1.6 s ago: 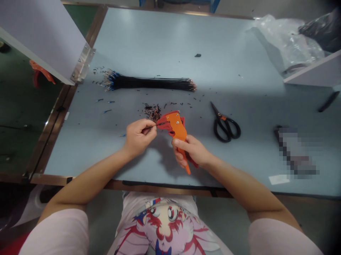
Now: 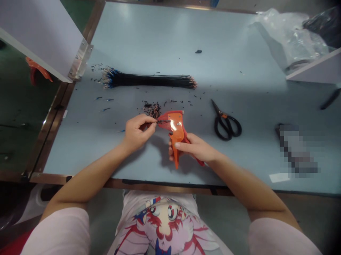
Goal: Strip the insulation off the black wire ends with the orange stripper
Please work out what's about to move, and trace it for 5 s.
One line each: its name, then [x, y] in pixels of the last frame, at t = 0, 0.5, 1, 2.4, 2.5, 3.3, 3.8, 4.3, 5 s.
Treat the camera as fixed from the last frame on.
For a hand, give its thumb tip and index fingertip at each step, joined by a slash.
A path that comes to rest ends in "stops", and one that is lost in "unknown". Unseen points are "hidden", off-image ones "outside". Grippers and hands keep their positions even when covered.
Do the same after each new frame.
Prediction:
short black wire: [147, 126] [147, 126] [147, 128] [142, 122] [144, 123] [154, 133] [156, 136] stops
left hand: [155, 123]/[156, 125] [155, 125]/[155, 127] [154, 124]/[155, 127] [152, 120]/[152, 120] [152, 121]/[153, 121] [167, 132]/[167, 132] [170, 136]/[170, 135] stops
right hand: [173, 145]/[171, 145] [173, 142]/[172, 148] [174, 137]/[177, 148] [176, 139]/[171, 142] [176, 139]/[171, 142] [179, 147]/[169, 146] [179, 146]/[171, 147] [179, 142]/[173, 148] [175, 140]/[174, 147]

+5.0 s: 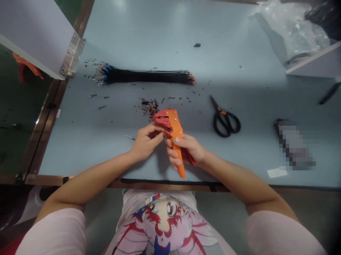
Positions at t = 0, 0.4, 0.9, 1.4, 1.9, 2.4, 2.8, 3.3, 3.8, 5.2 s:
orange wire stripper: [176, 130] [175, 130] [180, 123] [179, 126] [178, 129] [177, 129] [177, 129] [178, 127] [182, 124] [183, 127]
short black wire: [154, 135] [154, 134] [148, 126] [144, 122] [145, 127] [144, 127] [144, 126] [144, 125] [142, 120] [148, 124]
left hand: [168, 133]/[167, 133] [168, 133]/[168, 132] [158, 125]/[160, 124] [151, 120]/[154, 118] [155, 122]/[157, 120] [153, 123]/[155, 123] [152, 123]/[154, 125] [153, 121]/[154, 124] [150, 118]/[152, 117] [153, 123]/[155, 124]
right hand: [173, 139]/[172, 146] [172, 138]/[174, 147] [181, 128]/[172, 133] [172, 142]/[171, 140] [172, 143]/[171, 144] [171, 142]/[172, 146] [171, 141]/[174, 150] [172, 135]/[176, 146] [176, 131]/[174, 136] [180, 130]/[179, 140]

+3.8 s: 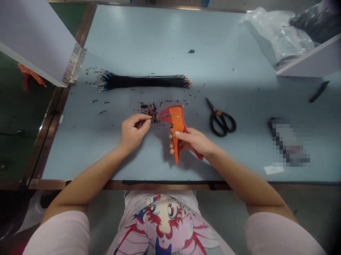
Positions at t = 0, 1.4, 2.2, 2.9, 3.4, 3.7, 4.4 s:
orange wire stripper: [178, 125] [180, 127] [176, 132] [176, 133] [177, 130] [187, 121] [176, 130]
short black wire: [141, 123] [146, 126] [146, 128] [147, 129] [147, 129] [141, 126] [146, 127]
left hand: [148, 120]/[150, 120] [152, 125]/[153, 126] [154, 126]/[155, 127] [153, 127]/[154, 129] [154, 127]/[155, 129] [149, 123]/[150, 125] [156, 125]/[155, 125]
right hand: [173, 132]/[172, 137] [176, 130]/[176, 140] [171, 143]/[168, 146] [169, 142]/[172, 152] [172, 137]/[175, 148] [182, 124]/[182, 134] [176, 139]/[169, 142]

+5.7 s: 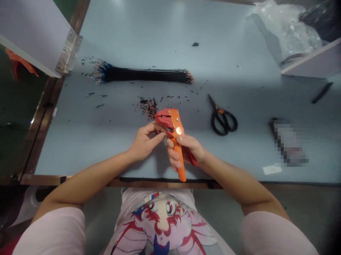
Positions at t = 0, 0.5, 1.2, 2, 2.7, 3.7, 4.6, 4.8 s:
orange wire stripper: [177, 130] [176, 128] [172, 128] [197, 113] [188, 118] [179, 130] stops
short black wire: [153, 134] [154, 132] [151, 127] [153, 138] [133, 112] [145, 123] stops
left hand: [167, 134]/[166, 134] [167, 133]/[166, 132] [163, 127]/[162, 128] [160, 139]/[159, 142] [145, 111]/[143, 110] [153, 122]/[154, 123] stops
right hand: [177, 137]/[171, 145] [175, 132]/[172, 144] [171, 127]/[166, 137] [197, 110]/[188, 117] [183, 126]/[177, 127] [172, 144]/[170, 145] [172, 142]/[171, 146] [171, 143]/[172, 149]

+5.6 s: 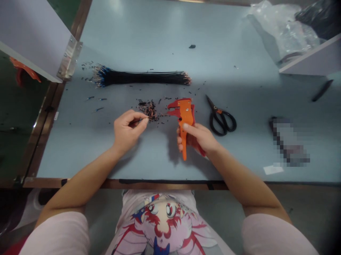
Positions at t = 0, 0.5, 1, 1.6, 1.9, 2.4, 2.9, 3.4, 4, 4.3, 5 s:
orange wire stripper: [186, 120] [175, 131] [176, 130] [175, 129] [196, 115] [177, 128] [174, 132] [175, 133] [176, 130] [175, 129] [180, 124]
short black wire: [137, 122] [144, 125] [145, 127] [143, 126] [129, 118] [138, 120] [143, 124] [143, 125] [145, 127] [144, 126] [136, 116]
left hand: [146, 119]/[147, 120] [152, 124]/[152, 127] [151, 125]/[152, 128] [150, 125]/[152, 128] [140, 118]/[141, 119] [146, 118]/[148, 117] [152, 123]/[152, 124] [152, 125]/[152, 127] [151, 126]/[151, 129] [151, 125]/[152, 127] [146, 116]/[145, 114]
right hand: [181, 125]/[178, 132] [170, 143]/[168, 146] [169, 138]/[175, 149] [172, 134]/[172, 144] [188, 117]/[185, 129] [174, 136]/[169, 139] [170, 144]/[165, 146] [170, 144]/[168, 149] [170, 138]/[174, 149] [171, 133]/[172, 143] [175, 133]/[173, 136]

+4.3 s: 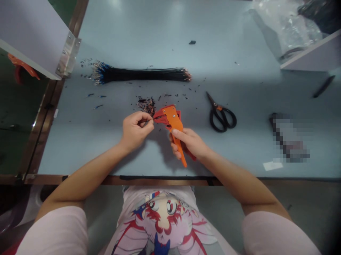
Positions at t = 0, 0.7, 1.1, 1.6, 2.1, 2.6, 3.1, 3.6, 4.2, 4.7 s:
orange wire stripper: [175, 125] [180, 120] [177, 123] [175, 128] [176, 128] [176, 127] [174, 123] [189, 112] [179, 122] [177, 126]
short black wire: [144, 123] [136, 113] [138, 114] [154, 130] [155, 132] [155, 132] [153, 130] [131, 109] [138, 115] [146, 121]
left hand: [151, 122]/[152, 124] [146, 112]/[145, 111] [147, 112]/[148, 109] [166, 129]/[163, 130] [168, 132]/[166, 131] [167, 132]/[166, 131] [166, 128]/[163, 129] [140, 108]/[142, 106] [147, 113]/[148, 113] [154, 120]/[155, 121]
right hand: [171, 130]/[172, 140] [175, 130]/[173, 133] [173, 131]/[170, 135] [175, 136]/[169, 138] [177, 134]/[170, 142] [174, 131]/[171, 141] [172, 123]/[171, 135] [183, 119]/[180, 123] [176, 138]/[175, 137] [172, 142]/[171, 142]

